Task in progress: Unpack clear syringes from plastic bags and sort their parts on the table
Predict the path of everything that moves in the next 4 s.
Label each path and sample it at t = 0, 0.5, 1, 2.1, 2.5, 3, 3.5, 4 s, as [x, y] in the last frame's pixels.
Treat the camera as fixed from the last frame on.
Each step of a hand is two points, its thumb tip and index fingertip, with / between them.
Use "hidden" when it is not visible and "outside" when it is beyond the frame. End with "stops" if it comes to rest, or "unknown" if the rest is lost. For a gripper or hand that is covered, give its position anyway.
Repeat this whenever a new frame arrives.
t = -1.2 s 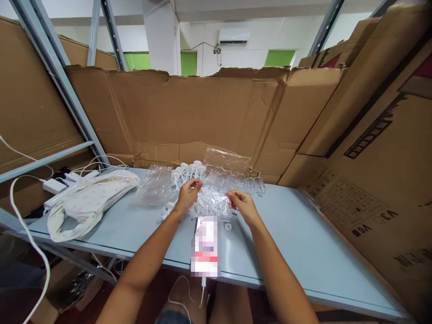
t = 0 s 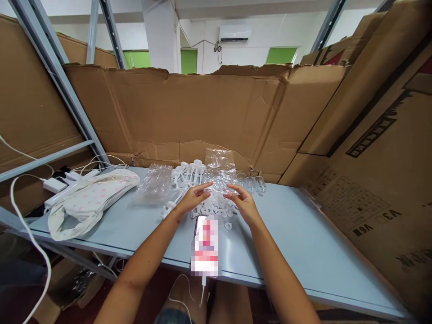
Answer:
clear plastic bag: [220, 173] [217, 182] [217, 187] [218, 188] [228, 181] [204, 169] [155, 173] [160, 182]
left hand: [212, 194]/[214, 183] [209, 189]/[210, 183] [204, 190]/[203, 178] [211, 189]/[208, 176] [192, 179]/[190, 167] [197, 180]/[188, 164] [147, 173]/[142, 161] [146, 184]/[145, 175]
right hand: [229, 193]/[228, 185] [229, 192]/[229, 186] [230, 191]/[229, 186] [227, 192]/[230, 179] [243, 189]/[252, 171] [223, 202]/[230, 177] [228, 212]/[228, 212] [230, 229]/[228, 226]

